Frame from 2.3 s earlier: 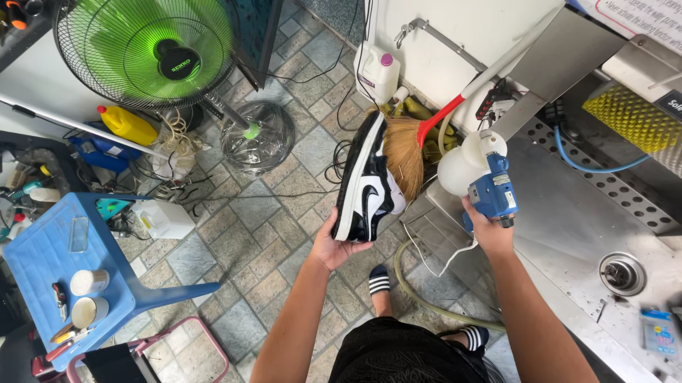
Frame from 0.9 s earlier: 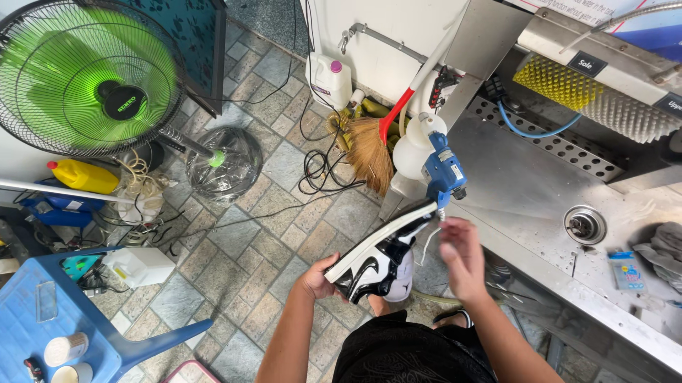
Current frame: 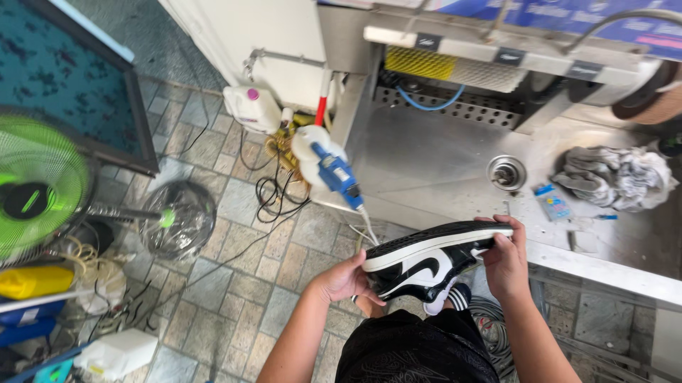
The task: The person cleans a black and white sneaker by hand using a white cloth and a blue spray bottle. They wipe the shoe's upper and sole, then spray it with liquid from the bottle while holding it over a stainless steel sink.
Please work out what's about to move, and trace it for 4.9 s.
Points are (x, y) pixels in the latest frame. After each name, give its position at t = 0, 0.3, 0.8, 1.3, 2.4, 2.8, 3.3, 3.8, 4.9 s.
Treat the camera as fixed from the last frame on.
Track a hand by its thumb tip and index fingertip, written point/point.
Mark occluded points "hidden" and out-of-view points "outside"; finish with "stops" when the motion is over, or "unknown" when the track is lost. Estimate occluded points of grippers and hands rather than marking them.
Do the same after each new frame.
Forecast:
black and white sneaker: (432, 263) (489, 259) (532, 243) (570, 243) (654, 267) outside outside outside outside
left hand: (364, 249)/(391, 262) (443, 241)/(439, 236) (537, 217)/(488, 202) (593, 220)/(566, 217) (635, 294)/outside outside outside outside outside
right hand: (498, 237)/(499, 219) (561, 264)/(561, 249) (568, 297)/(567, 259) (679, 312)/outside outside outside outside outside outside

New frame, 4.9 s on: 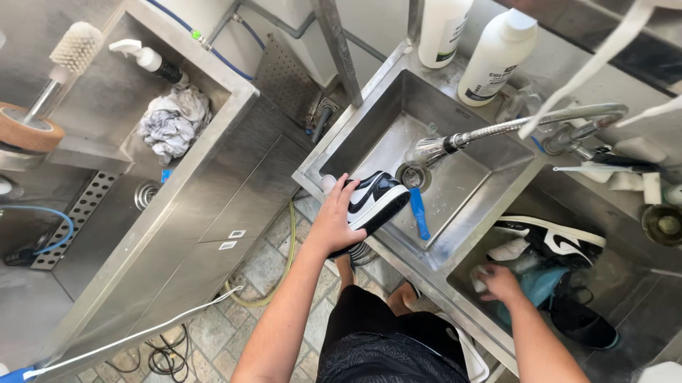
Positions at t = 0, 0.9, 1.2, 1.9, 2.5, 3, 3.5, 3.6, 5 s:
black and white sneaker: (370, 207) (369, 210) (354, 214) (292, 179) (297, 185) stops
small white cleaning sponge: (480, 279) hidden hidden (479, 251) (330, 181) (289, 204) (331, 170) (329, 174) (314, 181)
left hand: (363, 231)/(356, 179) (357, 246)/(329, 198) (340, 243)/(324, 198) (290, 213)/(273, 165) (290, 220)/(290, 172) (296, 216)/(288, 171) stops
right hand: (472, 267)/(478, 260) (469, 254)/(466, 247) (462, 262)/(468, 257) (486, 243)/(499, 246) (335, 178)/(336, 171) (293, 209)/(294, 198) (327, 185)/(330, 174) (329, 186)/(334, 174) (316, 183)/(320, 179)

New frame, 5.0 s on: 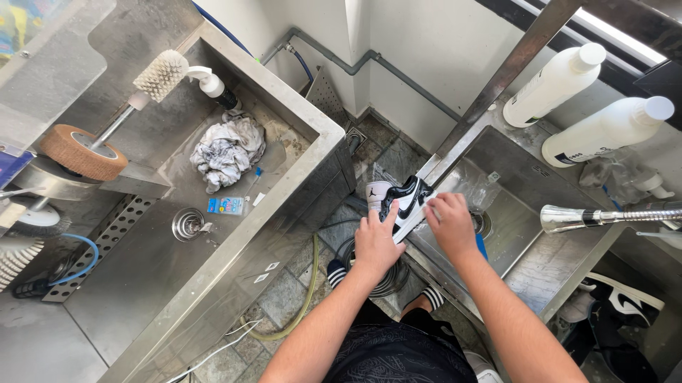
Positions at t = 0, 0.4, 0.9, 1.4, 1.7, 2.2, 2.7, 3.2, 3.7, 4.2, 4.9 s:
black and white sneaker: (403, 207) (405, 203) (406, 206) (402, 209) (404, 209) (407, 210) (394, 222) (414, 207) (417, 206) stops
small white cleaning sponge: (429, 212) (436, 206) (440, 201) (443, 197) (425, 216) (421, 226) (419, 222) (428, 228) (423, 234) (412, 248) (415, 246)
left hand: (401, 248)/(394, 201) (400, 247)/(395, 202) (402, 246)/(393, 202) (399, 250)/(390, 205) (400, 249)/(393, 203) (397, 247)/(389, 201) (381, 261)/(368, 227) (402, 253)/(382, 217) (404, 255)/(384, 218) (405, 256)/(396, 228) (405, 258)/(400, 232)
right hand: (424, 212)/(428, 208) (428, 210)/(432, 206) (411, 223)/(414, 220) (433, 197)/(438, 197) (421, 215)/(427, 212) (413, 226)/(419, 219) (412, 222)/(421, 216) (416, 226)/(423, 220) (415, 230)/(420, 226) (408, 245)/(414, 239) (412, 240)/(416, 236)

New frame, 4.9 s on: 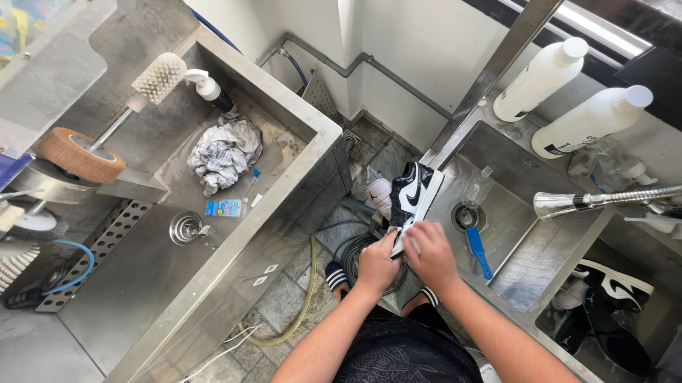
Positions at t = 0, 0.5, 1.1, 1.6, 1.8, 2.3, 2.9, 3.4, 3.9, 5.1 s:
small white cleaning sponge: (410, 242) (411, 246) (412, 256) (437, 234) (442, 232) (422, 230) (426, 233) (415, 254) (423, 238) (424, 237)
left hand: (401, 255)/(395, 229) (401, 256)/(396, 231) (407, 255)/(401, 233) (415, 257)/(404, 233) (411, 257)/(397, 231) (403, 265)/(391, 236) (404, 264)/(395, 236) (403, 259)/(400, 234) (402, 262)/(397, 234) (402, 261)/(402, 242)
right hand: (407, 236)/(411, 232) (403, 240)/(408, 235) (408, 246)/(412, 241) (435, 248)/(435, 223) (442, 240)/(441, 224) (414, 236)/(421, 218) (417, 235)/(420, 227) (408, 246)/(412, 239) (414, 237)/(420, 231) (414, 238)/(421, 237)

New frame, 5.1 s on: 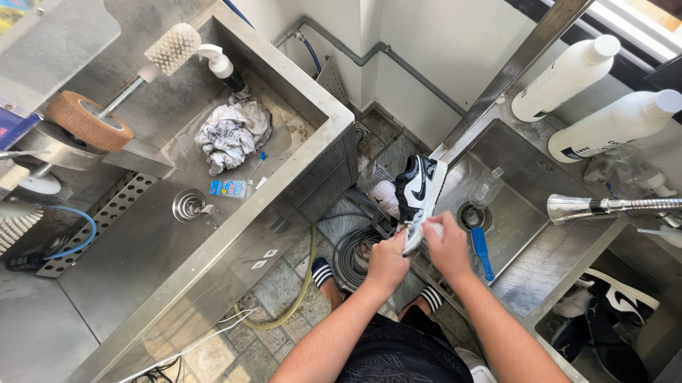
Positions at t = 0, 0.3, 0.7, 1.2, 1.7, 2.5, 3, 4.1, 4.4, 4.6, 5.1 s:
small white cleaning sponge: (433, 230) (422, 245) (424, 239) (427, 241) (416, 255) (430, 234) (427, 243) (428, 244) (440, 229) (425, 238) (427, 243)
right hand: (423, 230)/(429, 231) (415, 238)/(422, 237) (415, 236)/(422, 233) (421, 235)/(427, 232) (410, 249)/(417, 247) (424, 226)/(431, 223) (420, 234)/(426, 233) (422, 237)/(430, 234) (432, 224)/(443, 222) (420, 234)/(430, 232) (421, 239)/(426, 230)

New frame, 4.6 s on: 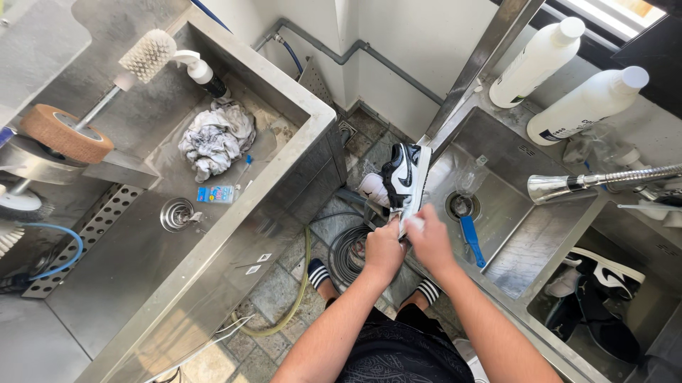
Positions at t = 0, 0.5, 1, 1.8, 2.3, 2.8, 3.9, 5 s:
small white cleaning sponge: (415, 224) (416, 229) (422, 221) (426, 215) (427, 220) (432, 209) (420, 212) (411, 224)
right hand: (409, 221)/(419, 219) (409, 225)/(414, 216) (415, 220)/(418, 211) (417, 219)/(418, 211) (419, 215)/(422, 208) (422, 213)/(433, 200) (409, 219)/(411, 211) (405, 226)/(405, 217)

